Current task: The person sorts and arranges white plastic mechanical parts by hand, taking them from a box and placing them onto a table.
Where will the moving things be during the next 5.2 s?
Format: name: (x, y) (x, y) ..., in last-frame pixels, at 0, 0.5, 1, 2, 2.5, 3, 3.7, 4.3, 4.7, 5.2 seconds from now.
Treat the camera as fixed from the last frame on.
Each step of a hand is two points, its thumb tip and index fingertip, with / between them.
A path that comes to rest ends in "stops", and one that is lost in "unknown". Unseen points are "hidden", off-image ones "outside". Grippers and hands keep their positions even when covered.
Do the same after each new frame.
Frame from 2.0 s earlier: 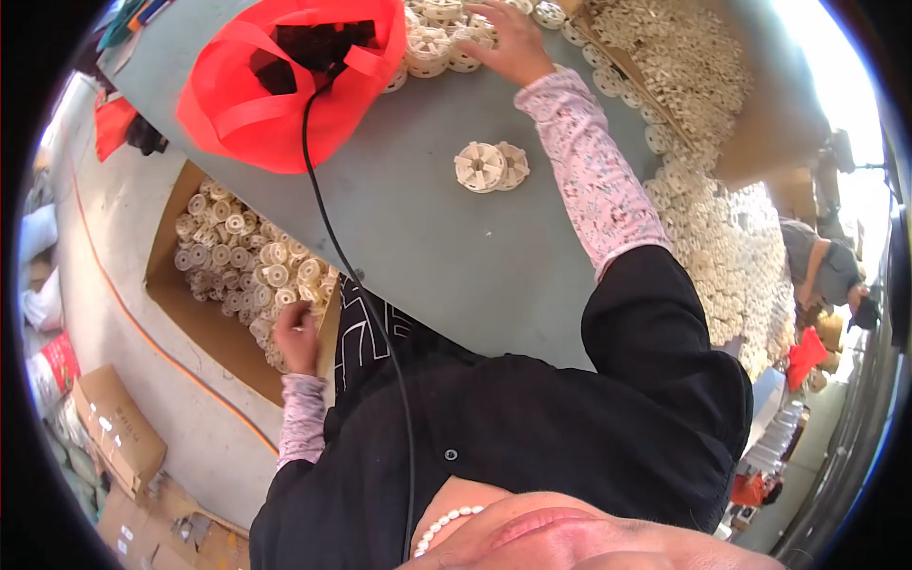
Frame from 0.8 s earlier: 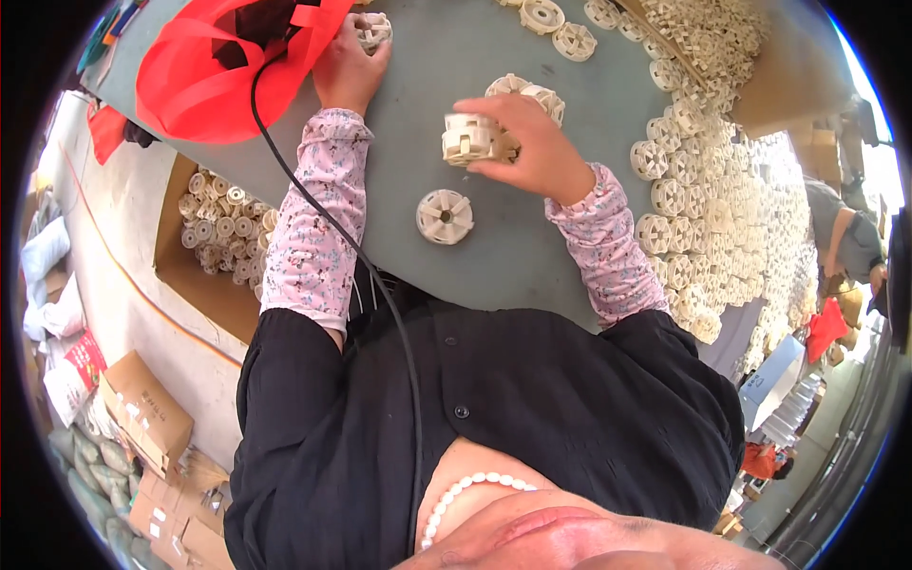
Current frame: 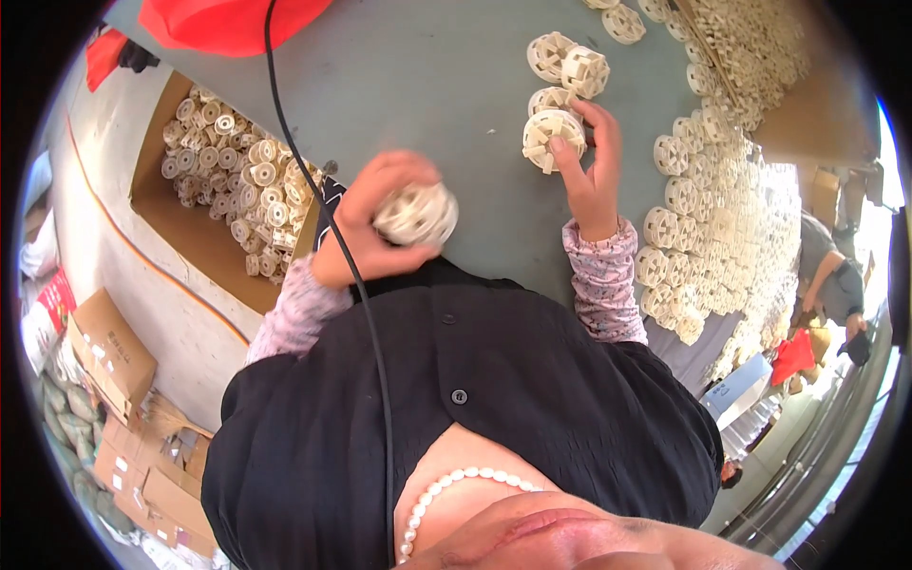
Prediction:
white plastic wheel: (553, 140) (499, 152) (318, 149) hidden hidden hidden hidden hidden hidden hidden
white plastic wheel: hidden hidden hidden (631, 22) outside outside (359, 251) (278, 249) hidden hidden
left hand: (427, 246)/(429, 176) (281, 202)/(258, 203) (283, 177)/(280, 118) (250, 229)/(259, 221) (423, 226)/(433, 214) (575, 103)/(597, 53) (273, 219)/(285, 216) (276, 240)/(287, 219) (245, 218)/(241, 222) outside
right hand: (544, 143)/(570, 105) (485, 164)/(512, 102) (323, 178)/(302, 115) (606, 27)/(634, 0) outside outside (373, 275)/(337, 207) (300, 261)/(257, 232) outside unknown

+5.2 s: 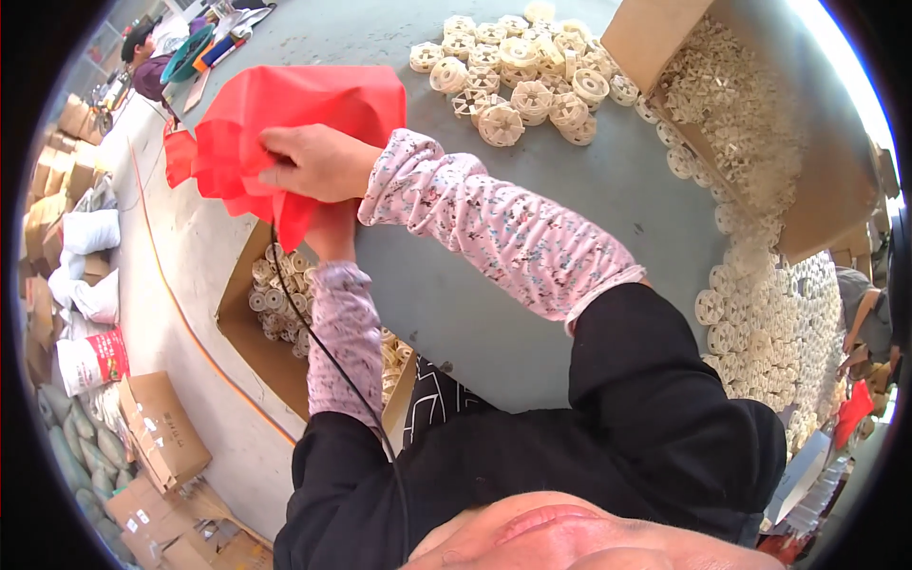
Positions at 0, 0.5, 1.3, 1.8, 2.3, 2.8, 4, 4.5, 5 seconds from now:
white six-spoke plastic frame: hidden hidden hidden hidden (535, 294) (518, 281) (431, 220) stops
white plastic wheel: hidden hidden hidden (565, 335) (565, 335) (565, 335) (559, 346) (567, 351) (544, 339)
white plastic wheel: hidden hidden hidden (606, 316) (606, 316) (606, 316) (584, 397) (569, 413) (586, 388)
white plastic wheel: hidden hidden hidden hidden (597, 264) (622, 268) (621, 319) stops
left hand: (345, 176)/(311, 164) (316, 151)/(267, 153) (492, 135)/(489, 130) (528, 261)/(515, 227) (508, 295)/(486, 243) (522, 298)/(525, 273) (545, 364)/(550, 331) (556, 361)/(566, 326) (523, 315)/(512, 302)
right hand: (270, 171)/(266, 146) (549, 26)/(567, 15) (575, 136)/(573, 113) (623, 213)/(620, 174) (610, 309)/(621, 283) (609, 290)/(635, 245) (598, 385)/(601, 376) (560, 425)/(567, 384) (570, 413)/(566, 402)

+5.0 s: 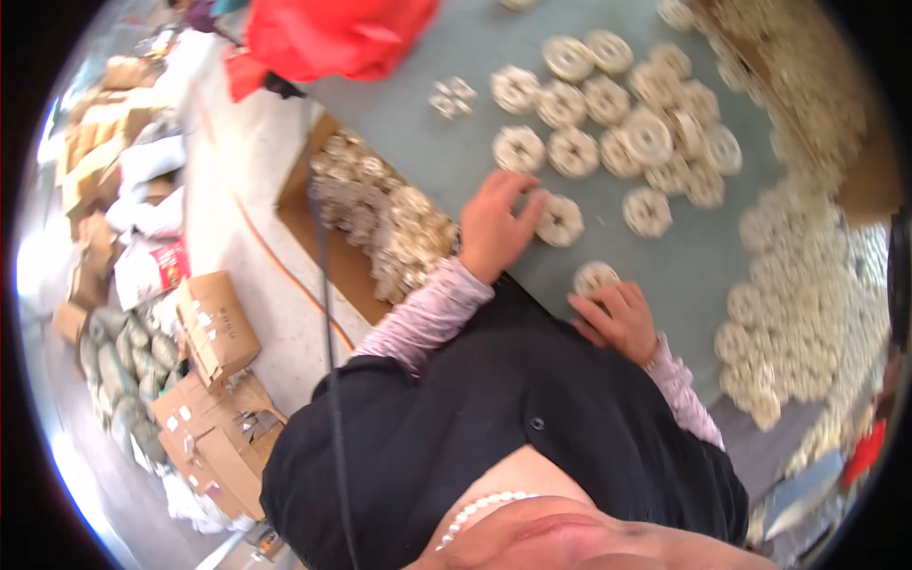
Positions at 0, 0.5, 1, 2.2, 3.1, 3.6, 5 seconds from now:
white plastic wheel: (596, 282) (591, 281) (591, 281) (423, 252) hidden hidden hidden
white plastic wheel: (647, 211) (643, 205) (621, 272) (430, 239) hidden hidden hidden
white plastic wheel: (517, 150) (516, 146) (518, 185) hidden hidden hidden hidden
white plastic wheel: hidden hidden hidden hidden (577, 51) (602, 126) hidden
white plastic wheel: hidden hidden hidden hidden hidden (578, 49) (542, 101)
left hand: (537, 196)/(527, 182) (530, 168)/(498, 118) (531, 208)/(507, 152) (414, 228)/(405, 225) (412, 220)/(404, 214) (542, 92)/(544, 59) (589, 130)/(586, 107)
right hand: (583, 315)/(577, 299) (632, 220)/(664, 184) (609, 291)/(635, 237) (451, 265)/(423, 216) (575, 78)/(572, 33) (595, 155)/(592, 88) (653, 209)/(668, 145)

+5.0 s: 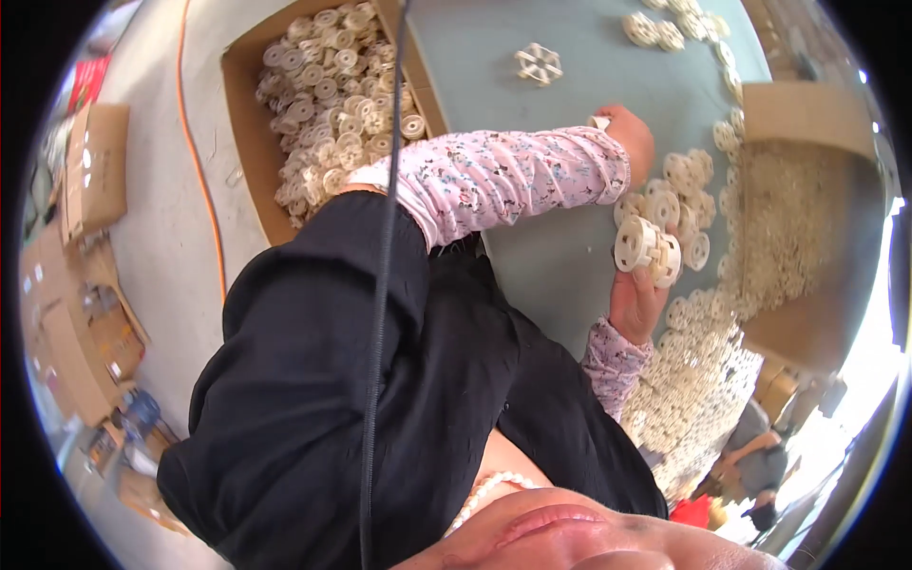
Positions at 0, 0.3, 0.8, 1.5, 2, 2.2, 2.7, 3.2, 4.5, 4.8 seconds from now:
white plastic wheel: (601, 125) (502, 156) (370, 150) hidden hidden hidden hidden hidden hidden hidden
stack of white plastic wheels: (647, 251) (608, 237) (519, 202) (359, 167) hidden hidden hidden hidden hidden hidden
white plastic wheel: hidden hidden hidden hidden (643, 210) (579, 228) (542, 197) (547, 209) hidden hidden
white plastic wheel: hidden hidden hidden hidden (669, 218) (616, 214) (629, 216) (599, 236) hidden hidden
left hand: (605, 167)/(611, 146) (496, 202)/(540, 155) (381, 168)/(365, 144) (353, 167)/(363, 162) (362, 164)/(356, 145) (524, 252)/(545, 198) (538, 214)/(560, 189) (537, 219)/(561, 192) (285, 179)/(272, 175) (452, 180)/(464, 166)
right hand: (637, 267)/(667, 224) (603, 270)/(626, 196) (510, 239)/(530, 152) (405, 227)/(384, 179) (651, 217)/(681, 205) (596, 225)/(629, 204) (619, 231)/(646, 219) (613, 241)/(600, 213) (433, 175)/(434, 143) (666, 194)/(704, 182)

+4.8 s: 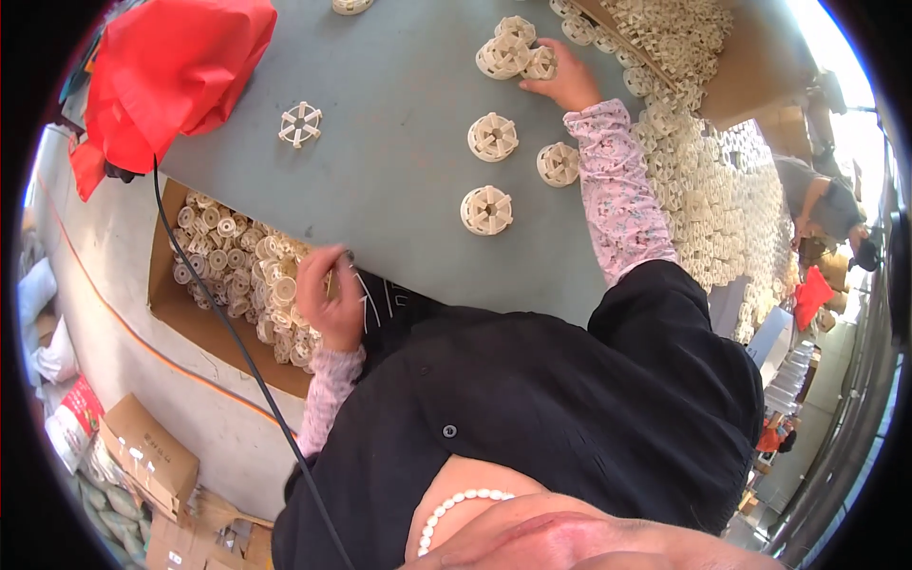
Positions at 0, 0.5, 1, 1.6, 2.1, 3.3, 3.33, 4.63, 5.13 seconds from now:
white plastic wheel: (502, 57) (490, 57) (257, 288) hidden hidden hidden hidden hidden hidden
white plastic wheel: (539, 63) (509, 24) outside (354, 108) hidden hidden hidden hidden hidden
white plastic wheel: (486, 209) (486, 209) (486, 209) (486, 209) (486, 209) (508, 242) (504, 241) hidden hidden
white plastic wheel: (492, 137) (492, 137) (492, 137) (492, 137) (492, 137) (587, 168) (577, 173) (356, 285) hidden
left hand: (342, 260)/(336, 245) (490, 84)/(492, 35) (266, 292)/(242, 277) (283, 277)/(270, 271) (279, 326)/(282, 312) (508, 264)/(513, 214) (504, 263)/(507, 213) (277, 280)/(272, 294) (281, 324)/(280, 312)
right hand: (521, 83)/(540, 40) (500, 37)/(514, 0) (483, 16)/outside (370, 134)/(348, 77) (300, 293)/(261, 277) (573, 188)/(592, 148) (566, 195)/(583, 153) (373, 295)/(334, 256) (355, 308)/(322, 275)

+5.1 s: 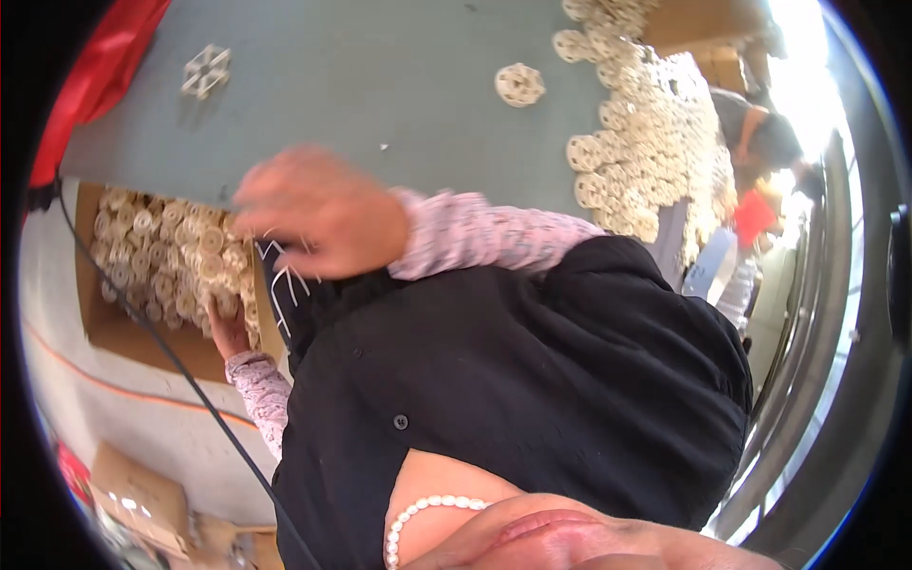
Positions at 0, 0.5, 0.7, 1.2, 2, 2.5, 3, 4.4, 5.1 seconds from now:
white plastic wheel: hidden (578, 188) (556, 178) (527, 195) (488, 184) (188, 289) hidden hidden hidden
white plastic wheel: hidden (625, 200) (611, 175) (562, 123) (538, 119) (524, 111) (438, 156) hidden hidden
white plastic wheel: hidden hidden hidden hidden hidden hidden hidden (516, 69) (543, 60)
white plastic wheel: hidden hidden hidden hidden hidden hidden hidden (480, 71) (475, 31)
left hand: (215, 308)/(211, 295) (209, 272)/(194, 270) (357, 201)/(350, 179) (512, 166)/(528, 115) (491, 211)/(500, 157) (196, 277)/(177, 290) (247, 262)/(239, 229) (437, 127)/(431, 63) (468, 49)/(485, 13)
right hand: (294, 264)/(252, 229) (611, 205)/(643, 206) (592, 186)/(628, 178) (538, 184)/(568, 152) (522, 131)/(574, 100) (493, 122)/(534, 86) (403, 191)/(419, 118) (501, 91)/(522, 51) (519, 75)/(556, 38)

